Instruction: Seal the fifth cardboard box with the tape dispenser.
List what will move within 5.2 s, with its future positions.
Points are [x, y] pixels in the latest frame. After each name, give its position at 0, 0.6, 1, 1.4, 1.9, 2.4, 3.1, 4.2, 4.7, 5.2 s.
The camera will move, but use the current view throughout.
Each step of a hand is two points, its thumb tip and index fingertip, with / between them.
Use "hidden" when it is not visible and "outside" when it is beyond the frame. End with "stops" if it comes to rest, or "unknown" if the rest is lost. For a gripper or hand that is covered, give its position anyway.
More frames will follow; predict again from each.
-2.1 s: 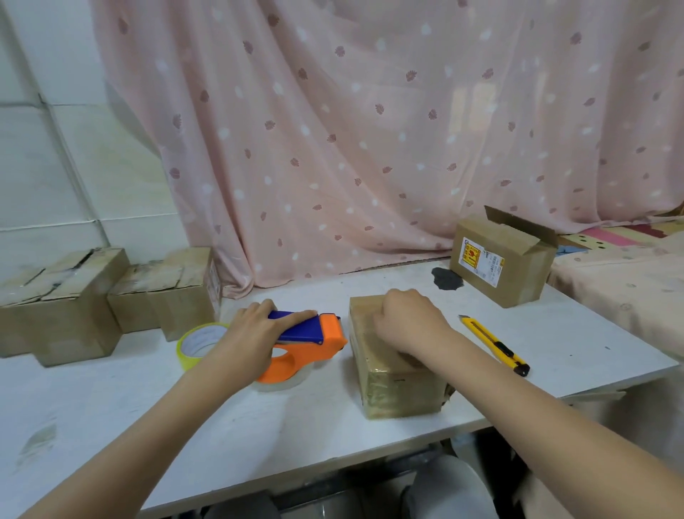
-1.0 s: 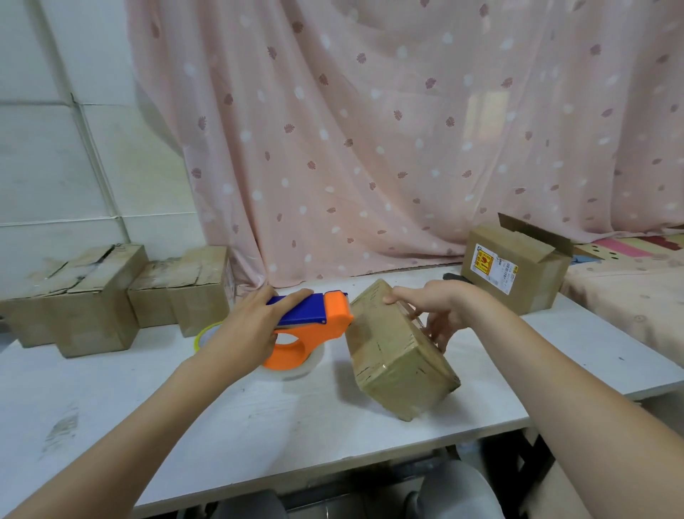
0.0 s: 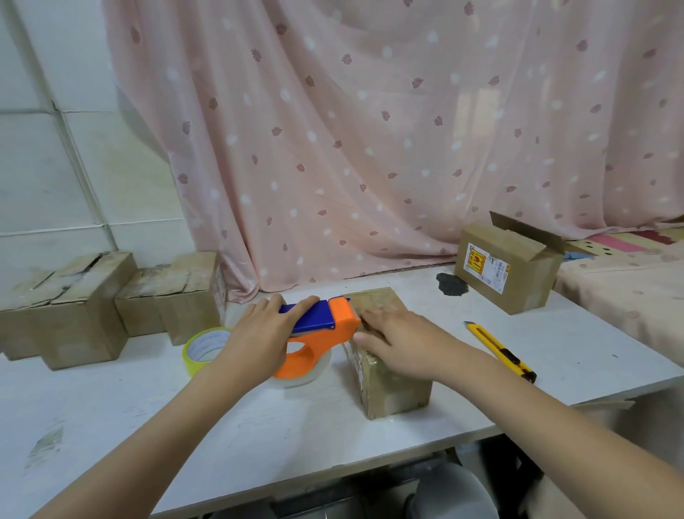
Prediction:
orange and blue tape dispenser: [310, 338] [277, 353] [284, 354] [278, 354] [288, 349] [294, 349] [309, 351] [275, 362] [278, 362] [282, 361]
left hand: [285, 326]/[314, 283] [252, 359]/[280, 313] [256, 343]/[291, 303] [274, 360]/[293, 308] [280, 365]/[303, 312] [287, 361]/[311, 306] [300, 354]/[331, 306] [261, 366]/[298, 315] [270, 364]/[299, 314] [274, 363]/[303, 314]
right hand: [355, 332]/[365, 337] [359, 327]/[365, 330] [348, 318]/[372, 312] [330, 329]/[362, 316] [356, 312]/[389, 279] [388, 313]/[396, 315] [403, 315]/[408, 305] [369, 336]/[362, 320] [350, 327]/[369, 317] [350, 340]/[366, 340]

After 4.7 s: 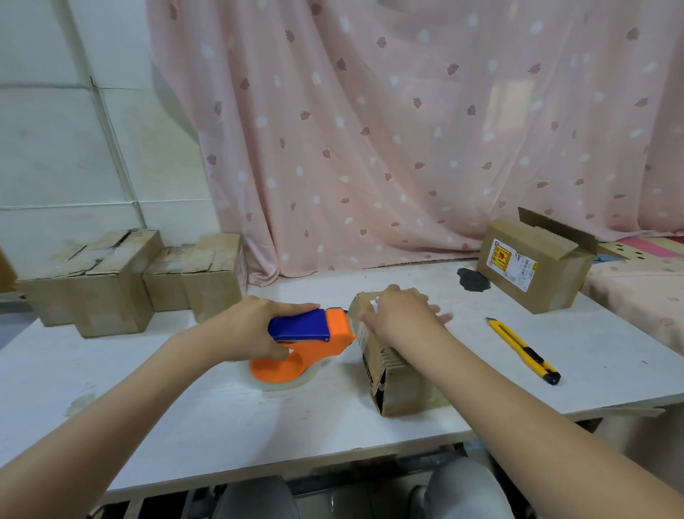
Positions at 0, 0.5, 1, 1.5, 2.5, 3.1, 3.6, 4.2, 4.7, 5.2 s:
orange and blue tape dispenser: [300, 345] [304, 343] [317, 320] [308, 335] [331, 334] [305, 336] [303, 337] [310, 336] [302, 339] [315, 341]
small cardboard box with torn label: [402, 356] [405, 357] [400, 348] [406, 346] [409, 351] [406, 352] [407, 353] [409, 347] [413, 344] [407, 348]
left hand: [293, 345]/[323, 299] [297, 345]/[326, 298] [306, 326]/[336, 275] [290, 342]/[328, 295] [324, 342]/[346, 290] [295, 344]/[322, 295] [293, 343]/[323, 297] [297, 342]/[327, 292] [293, 345]/[322, 295] [301, 342]/[337, 297]
right hand: [372, 315]/[391, 306] [371, 327]/[388, 329] [382, 303]/[417, 302] [403, 300]/[430, 308] [397, 321]/[386, 306] [397, 322]/[385, 306] [360, 308]/[393, 306] [376, 309]/[407, 314] [408, 302]/[426, 320] [416, 310]/[422, 335]

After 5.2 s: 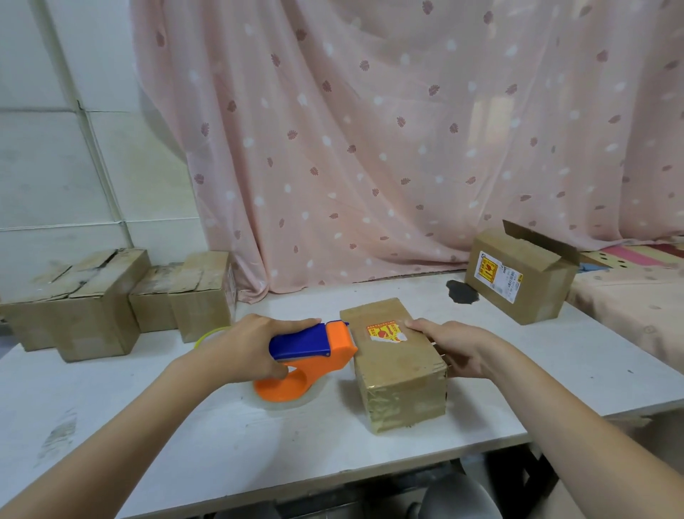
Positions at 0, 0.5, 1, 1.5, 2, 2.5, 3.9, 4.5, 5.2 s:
orange and blue tape dispenser: [302, 360] [305, 358] [284, 360] [270, 363] [272, 363] [281, 361] [296, 359] [279, 357] [267, 366]
small cardboard box with torn label: [395, 364] [389, 368] [385, 370] [389, 370] [384, 369] [386, 365] [379, 369] stops
left hand: [289, 361]/[324, 315] [293, 359]/[326, 311] [273, 364]/[305, 315] [263, 364]/[290, 313] [263, 365]/[289, 313] [270, 370]/[294, 315] [286, 365]/[314, 316] [265, 362]/[299, 313] [255, 370]/[288, 319]
right hand: [404, 326]/[410, 350] [364, 348]/[369, 328] [375, 345]/[370, 324] [346, 332]/[389, 309] [337, 333]/[371, 326] [354, 328]/[386, 323] [357, 344]/[364, 335] [360, 344]/[356, 324] [337, 336]/[361, 333]

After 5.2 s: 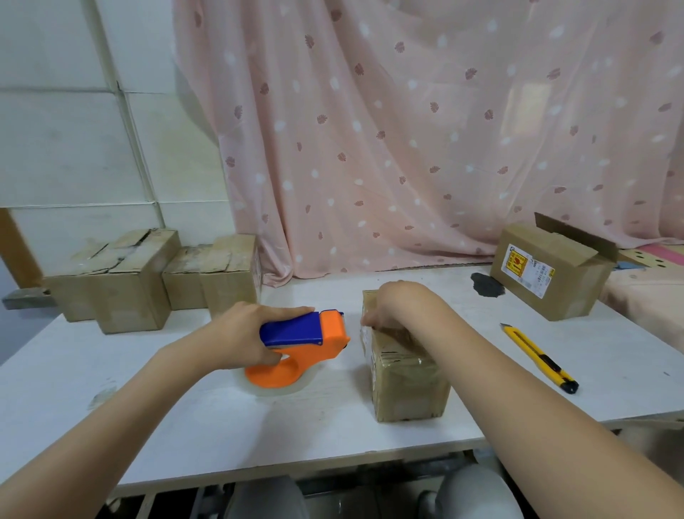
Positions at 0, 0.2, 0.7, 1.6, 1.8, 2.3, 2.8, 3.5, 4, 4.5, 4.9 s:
orange and blue tape dispenser: [296, 347] [296, 347] [310, 338] [325, 341] [326, 341] [329, 341] [314, 339] [298, 343] [298, 345] [311, 344] [296, 343]
left hand: [285, 350]/[318, 302] [287, 348]/[318, 301] [299, 345]/[327, 294] [309, 346]/[345, 299] [311, 344]/[346, 298] [316, 344]/[347, 297] [303, 347]/[332, 299] [288, 349]/[317, 303] [286, 351]/[316, 302] [302, 353]/[327, 298] [284, 354]/[315, 305]
right hand: [364, 322]/[387, 320] [368, 316]/[390, 320] [383, 310]/[408, 308] [433, 319]/[427, 339] [429, 321]/[426, 337] [392, 329]/[384, 314] [397, 323]/[382, 317] [356, 319]/[394, 295] [356, 319]/[381, 308] [377, 312]/[406, 310] [395, 306]/[423, 316]

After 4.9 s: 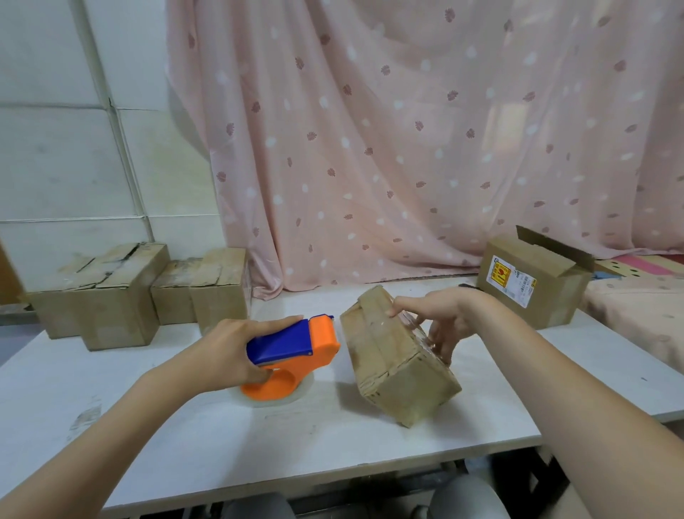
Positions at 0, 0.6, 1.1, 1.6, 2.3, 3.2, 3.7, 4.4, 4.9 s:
orange and blue tape dispenser: [287, 356] [313, 353] [323, 351] [326, 349] [299, 355] [306, 347] [297, 353] [319, 354] [315, 353]
left hand: [275, 367]/[306, 318] [301, 360]/[333, 309] [311, 356]/[339, 306] [317, 355]/[340, 303] [288, 361]/[319, 314] [296, 351]/[321, 299] [288, 358]/[315, 307] [301, 355]/[338, 310] [301, 355]/[336, 309]
right hand: [384, 318]/[412, 327] [405, 324]/[408, 341] [381, 338]/[377, 321] [388, 334]/[379, 312] [387, 326]/[393, 349] [377, 321]/[405, 333] [404, 320]/[424, 332] [418, 324]/[423, 347] [379, 339]/[379, 318]

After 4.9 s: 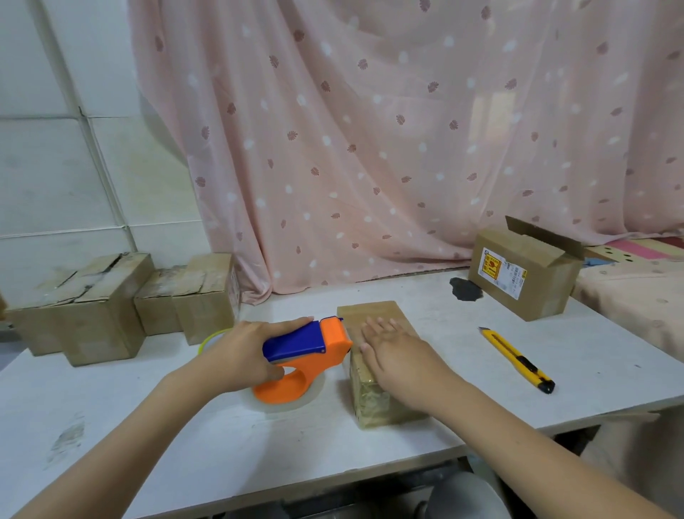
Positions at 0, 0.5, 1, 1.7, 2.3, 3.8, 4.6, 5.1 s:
orange and blue tape dispenser: [299, 358] [272, 365] [278, 366] [284, 359] [312, 354] [284, 368] [287, 362] [299, 359]
left hand: [285, 361]/[319, 312] [255, 370]/[291, 320] [263, 367]/[299, 319] [272, 368]/[297, 314] [296, 363]/[320, 309] [275, 371]/[303, 318] [274, 372]/[297, 315] [287, 365]/[314, 312]
right hand: [365, 340]/[366, 319] [365, 337]/[367, 325] [339, 346]/[380, 309] [373, 316]/[389, 329] [403, 321]/[391, 348] [339, 340]/[377, 292] [385, 328]/[386, 339] [389, 324]/[394, 315]

